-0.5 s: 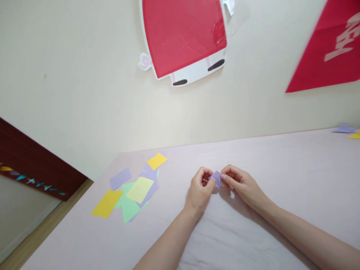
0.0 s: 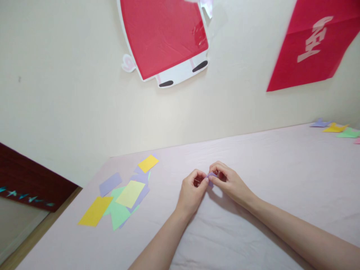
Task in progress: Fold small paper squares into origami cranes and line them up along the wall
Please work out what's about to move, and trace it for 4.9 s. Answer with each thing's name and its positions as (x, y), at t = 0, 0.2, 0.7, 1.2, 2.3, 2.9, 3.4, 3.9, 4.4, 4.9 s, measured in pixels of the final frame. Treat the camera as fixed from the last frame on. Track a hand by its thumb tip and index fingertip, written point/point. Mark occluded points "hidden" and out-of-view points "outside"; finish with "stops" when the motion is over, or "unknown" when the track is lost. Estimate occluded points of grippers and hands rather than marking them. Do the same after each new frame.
folded purple origami paper: (210, 178) (207, 177) (207, 184) (205, 185) (209, 183) (207, 183) (207, 183) (206, 180) (206, 171) (208, 173)
left hand: (208, 178)/(208, 181) (205, 177)/(204, 179) (203, 183)/(207, 181) (200, 188)/(209, 184) (207, 179)/(208, 181) (208, 173)/(210, 178) (206, 173)/(208, 177) (205, 167)/(207, 169) (213, 172)/(213, 171) (215, 174)/(217, 174)
right hand: (209, 176)/(212, 179) (211, 176)/(213, 178) (213, 180)/(211, 179) (210, 184)/(210, 187) (210, 176)/(212, 180) (210, 179)/(211, 179) (210, 179)/(210, 179) (208, 177)/(211, 178) (211, 170)/(213, 172) (212, 170)/(208, 171)

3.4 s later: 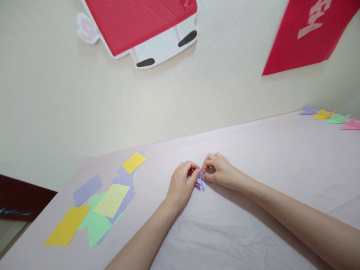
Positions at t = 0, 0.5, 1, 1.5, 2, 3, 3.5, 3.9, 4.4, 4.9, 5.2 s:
folded purple origami paper: (200, 181) (199, 178) (198, 168) (200, 170) (200, 168) (199, 170) (198, 171) (199, 171) (201, 167) (198, 164) (197, 176)
left hand: (198, 170)/(201, 174) (198, 164)/(199, 165) (206, 169)/(206, 167) (208, 171)/(210, 170) (209, 169)/(207, 170) (202, 164)/(203, 170) (203, 164)/(204, 170) (204, 165)/(206, 171) (211, 171)/(208, 167) (200, 168)/(199, 171) (193, 178)/(198, 179)
right hand: (203, 175)/(203, 175) (201, 173)/(204, 175) (204, 166)/(206, 168) (204, 166)/(200, 167) (202, 166)/(199, 168) (202, 159)/(207, 165) (206, 153)/(206, 161) (202, 157)/(207, 167) (203, 154)/(208, 162) (205, 152)/(206, 159) (204, 162)/(202, 161)

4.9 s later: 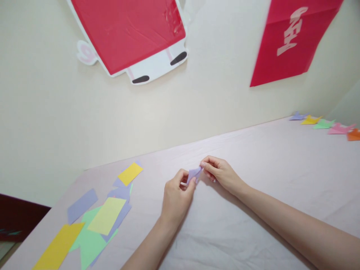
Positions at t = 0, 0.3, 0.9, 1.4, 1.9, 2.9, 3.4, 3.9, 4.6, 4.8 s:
folded purple origami paper: (194, 175) (194, 187) (192, 188) (191, 187) (193, 188) (198, 188) (199, 188) (195, 185) stops
left hand: (196, 178)/(195, 181) (190, 189)/(194, 190) (188, 197)/(196, 195) (188, 192)/(195, 195) (190, 191)/(192, 196) (194, 184)/(197, 189) (194, 183)/(195, 186) (192, 176)/(194, 185) (194, 177)/(195, 181) (193, 177)/(196, 180)
right hand: (200, 162)/(202, 169) (199, 173)/(197, 172) (195, 189)/(197, 193) (196, 195)/(196, 197) (204, 191)/(198, 193) (201, 179)/(200, 183) (199, 179)/(201, 183) (194, 176)/(198, 182) (196, 180)/(198, 181) (196, 181)/(198, 181)

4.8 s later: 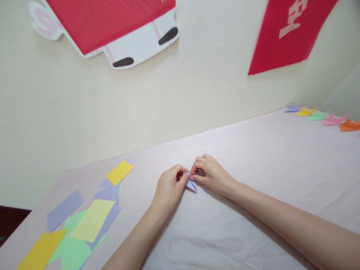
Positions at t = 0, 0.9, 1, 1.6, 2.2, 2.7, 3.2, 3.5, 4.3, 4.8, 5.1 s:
folded purple origami paper: (191, 183) (191, 180) (193, 181) (195, 183) (195, 181) (194, 170) (192, 169) (194, 173) stops
left hand: (188, 174)/(190, 177) (187, 172)/(189, 177) (189, 173)/(191, 177) (190, 175)/(192, 180) (191, 174)/(193, 178) (195, 172)/(184, 162) (200, 172)/(203, 171) (202, 175)/(204, 170) (198, 170)/(202, 179) (195, 168)/(198, 179) (194, 169)/(197, 179)
right hand: (191, 177)/(193, 178) (191, 171)/(194, 175) (192, 168)/(192, 173) (191, 171)/(192, 175) (193, 163)/(192, 172) (196, 162)/(197, 165) (194, 169)/(191, 164) (197, 169)/(190, 170) (196, 171)/(189, 166) (195, 164)/(197, 170) (196, 159)/(200, 170)

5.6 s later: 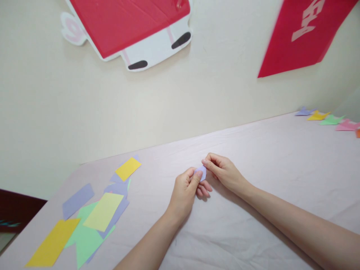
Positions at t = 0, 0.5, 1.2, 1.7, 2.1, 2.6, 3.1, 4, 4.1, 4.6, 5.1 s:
folded purple origami paper: (201, 173) (200, 173) (199, 171) (196, 171) (192, 170) (193, 169) (193, 171) (195, 172) (195, 172) (196, 174) (194, 166)
left hand: (204, 169)/(205, 180) (206, 170)/(207, 180) (209, 176)/(208, 176) (203, 174)/(203, 177) (199, 174)/(199, 175) (200, 176)/(194, 165) (197, 174)/(194, 167) (193, 171)/(195, 172) (194, 172)/(195, 173) (195, 174)/(197, 175) (189, 168)/(190, 173)
right hand: (203, 158)/(210, 169) (199, 165)/(207, 172) (200, 161)/(207, 168) (201, 163)/(202, 166) (199, 172)/(197, 173) (200, 169)/(198, 172) (200, 168)/(198, 169) (200, 166)/(200, 170) (200, 167)/(199, 170) (198, 170)/(200, 174) (195, 169)/(200, 173)

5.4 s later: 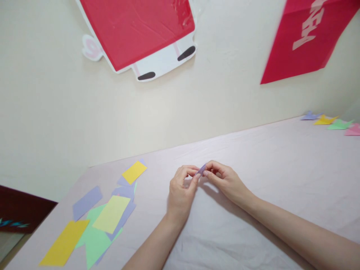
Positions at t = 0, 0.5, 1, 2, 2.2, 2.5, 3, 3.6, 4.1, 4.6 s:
right hand: (203, 172)/(202, 175) (205, 170)/(206, 174) (205, 170)/(205, 174) (204, 172)/(207, 176) (203, 173)/(206, 177) (200, 175)/(204, 177) (202, 173)/(208, 180) (205, 169)/(204, 171) (205, 167)/(203, 167) (201, 175)/(205, 180)

